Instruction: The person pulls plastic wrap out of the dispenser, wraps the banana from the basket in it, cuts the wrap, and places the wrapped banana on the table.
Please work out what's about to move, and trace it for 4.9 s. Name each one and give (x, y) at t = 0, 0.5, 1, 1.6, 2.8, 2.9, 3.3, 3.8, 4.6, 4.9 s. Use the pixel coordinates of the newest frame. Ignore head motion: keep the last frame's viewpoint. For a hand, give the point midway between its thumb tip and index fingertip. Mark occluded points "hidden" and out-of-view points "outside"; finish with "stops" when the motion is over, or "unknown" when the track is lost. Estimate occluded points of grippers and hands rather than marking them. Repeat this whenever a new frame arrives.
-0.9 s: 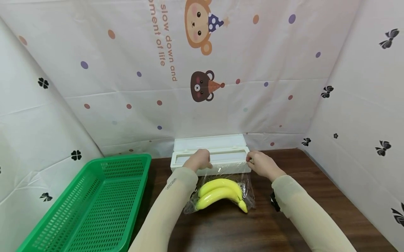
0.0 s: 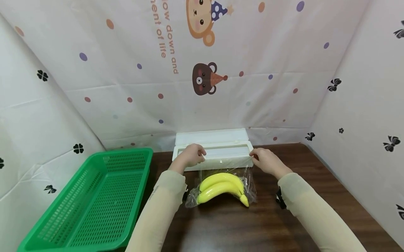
clear plastic wrap sheet: (221, 174) (221, 174) (221, 176) (220, 178) (221, 184) stops
left hand: (206, 159) (197, 161) (192, 165) (192, 168) (191, 187) (191, 188) (191, 191) (191, 191) (190, 188) (190, 188)
right hand: (253, 158) (254, 159) (255, 161) (255, 163) (255, 182) (255, 183) (253, 185) stops

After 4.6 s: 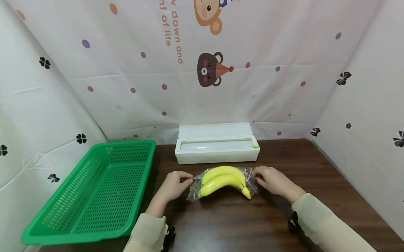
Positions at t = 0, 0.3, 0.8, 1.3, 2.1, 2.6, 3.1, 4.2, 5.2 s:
left hand: (194, 181) (194, 181) (196, 175) (214, 180) (217, 184) (215, 182) (213, 177) (226, 181) (223, 178)
right hand: (256, 180) (256, 179) (252, 175) (245, 177) (239, 181) (238, 180) (237, 177) (235, 169) (241, 156)

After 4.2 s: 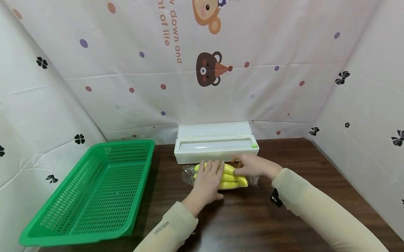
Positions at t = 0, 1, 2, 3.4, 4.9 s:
right hand: (235, 169) (241, 156) (242, 162) (240, 161) (239, 166)

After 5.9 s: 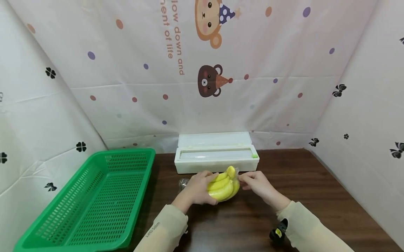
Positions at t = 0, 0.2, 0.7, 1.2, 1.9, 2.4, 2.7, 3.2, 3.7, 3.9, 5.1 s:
right hand: (241, 178) (242, 176) (239, 183) (236, 180) (233, 171) (232, 166) (229, 165) (226, 163) (224, 162) (224, 162) (222, 209)

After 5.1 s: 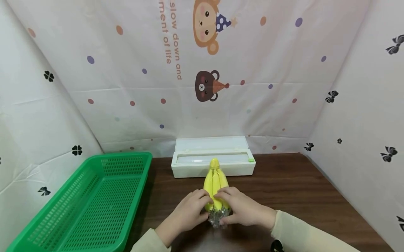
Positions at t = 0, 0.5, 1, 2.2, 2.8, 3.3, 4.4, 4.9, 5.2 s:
left hand: (212, 211) (216, 219) (216, 213) (215, 212) (217, 221) (219, 209) (219, 208) stops
right hand: (219, 211) (218, 208) (218, 210) (217, 206) (218, 203) (225, 203) (226, 210) (227, 209) (228, 207)

